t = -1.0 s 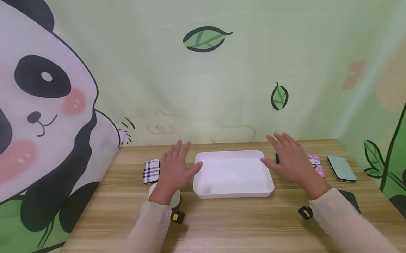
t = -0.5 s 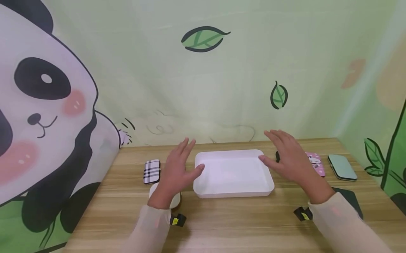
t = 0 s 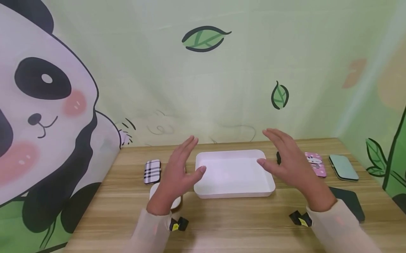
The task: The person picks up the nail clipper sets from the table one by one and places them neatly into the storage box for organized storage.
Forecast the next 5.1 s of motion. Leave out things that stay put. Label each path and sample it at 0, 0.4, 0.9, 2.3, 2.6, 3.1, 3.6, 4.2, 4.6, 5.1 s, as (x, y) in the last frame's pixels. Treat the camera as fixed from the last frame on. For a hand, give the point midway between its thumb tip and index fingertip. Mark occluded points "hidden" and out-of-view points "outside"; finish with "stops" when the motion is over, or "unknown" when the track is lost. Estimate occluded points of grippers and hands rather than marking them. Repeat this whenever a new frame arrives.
left hand: (199, 150) (203, 155) (199, 163) (195, 163) unknown
right hand: (254, 145) (254, 148) (256, 159) (258, 148) (257, 145) (256, 142) (254, 152) (255, 159) (256, 165) (259, 164)

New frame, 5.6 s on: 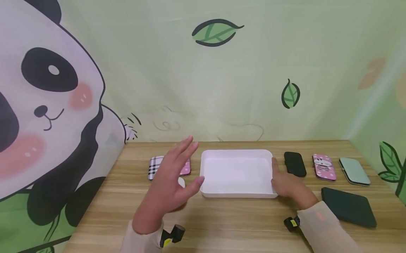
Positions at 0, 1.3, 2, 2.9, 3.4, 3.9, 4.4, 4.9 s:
white and brown square nail clipper case: (173, 193) (173, 193) (172, 191) (172, 192) (179, 183) (190, 172) (203, 166) (213, 161)
left hand: (199, 159) (181, 177) (178, 190) (178, 187) (182, 180) (191, 170) (202, 163) (213, 160)

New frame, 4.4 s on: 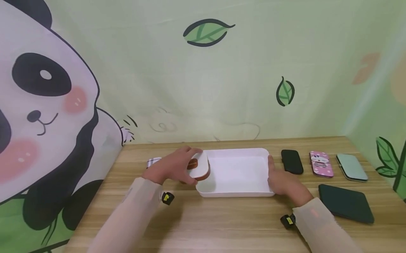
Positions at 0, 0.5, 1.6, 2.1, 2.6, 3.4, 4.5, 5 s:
white and brown square nail clipper case: (195, 166) (205, 162) (217, 164) stops
left hand: (199, 164) (209, 160) (221, 162) (220, 164) (218, 166) (218, 166) (212, 158) (200, 157)

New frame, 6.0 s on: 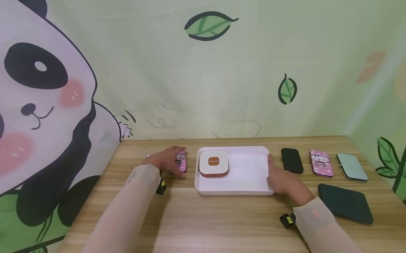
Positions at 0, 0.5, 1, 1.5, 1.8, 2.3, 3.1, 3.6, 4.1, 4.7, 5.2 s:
pink cartoon nail clipper case: (180, 162) (181, 163) (184, 165) (184, 160) (193, 154) (208, 149) (232, 150) (245, 156) (253, 161) (259, 164) (260, 165)
left hand: (185, 159) (184, 162) (185, 164) (187, 158) (195, 153) (209, 148) (229, 149) (239, 155) (248, 160) (253, 164) (254, 164)

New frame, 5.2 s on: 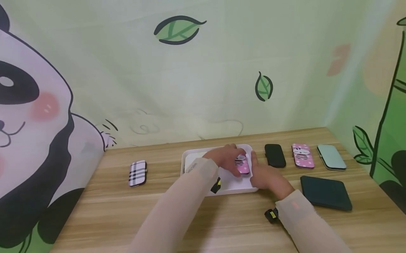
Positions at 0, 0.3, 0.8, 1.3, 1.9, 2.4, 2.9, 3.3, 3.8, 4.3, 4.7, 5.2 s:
left hand: (239, 163) (239, 164) (240, 165) (239, 165) (239, 164) (238, 161) (223, 149) (202, 145) (172, 151) (160, 155) (153, 163) (148, 166)

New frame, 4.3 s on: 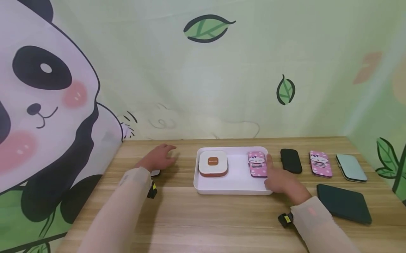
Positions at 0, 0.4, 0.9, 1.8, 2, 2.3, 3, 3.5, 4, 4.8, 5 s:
black and white plaid nail clipper case: (154, 170) (154, 170) (155, 164) (158, 164) (159, 162) (163, 157) (175, 153) (185, 152) (197, 153) (212, 156) (216, 157)
left hand: (176, 150) (168, 157) (163, 160) (164, 161) (165, 159) (168, 153) (181, 151) (190, 150) (199, 151) (214, 154) (218, 156)

